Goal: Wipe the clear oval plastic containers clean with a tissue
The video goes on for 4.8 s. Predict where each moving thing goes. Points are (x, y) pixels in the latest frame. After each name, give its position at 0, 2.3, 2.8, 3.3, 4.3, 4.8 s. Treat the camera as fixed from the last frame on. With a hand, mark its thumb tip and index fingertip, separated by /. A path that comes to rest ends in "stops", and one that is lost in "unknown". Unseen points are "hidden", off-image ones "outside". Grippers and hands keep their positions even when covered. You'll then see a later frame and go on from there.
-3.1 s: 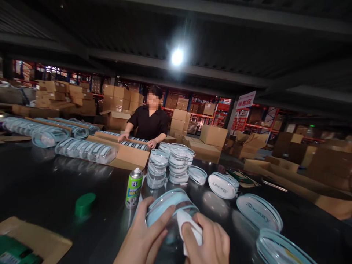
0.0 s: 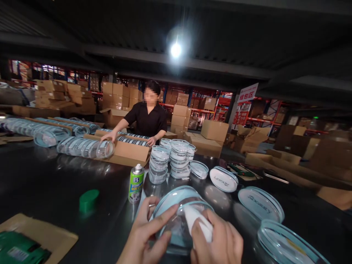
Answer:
clear oval plastic container with light blue trim: (182, 220) (165, 214) (165, 217) outside outside outside
white tissue: (197, 221) hidden (201, 216) (192, 247) outside (208, 261)
left hand: (168, 226)/(175, 208) (147, 204)/(155, 188) (158, 215)/(166, 201) outside/(172, 236) outside outside/(173, 248)

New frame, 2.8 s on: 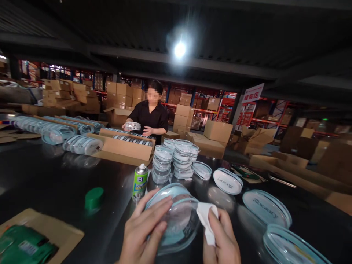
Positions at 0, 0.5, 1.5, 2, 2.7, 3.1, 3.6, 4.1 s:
clear oval plastic container with light blue trim: (172, 219) outside outside outside outside outside outside outside
white tissue: (207, 219) (197, 249) outside outside (198, 258) outside outside outside
left hand: (165, 217)/(173, 203) outside/(177, 238) outside outside/(178, 250) outside/(180, 256) outside/(184, 261) outside/(197, 256) outside/(188, 246)
right hand: (207, 229)/(198, 210) outside/(192, 254) outside outside outside outside outside outside

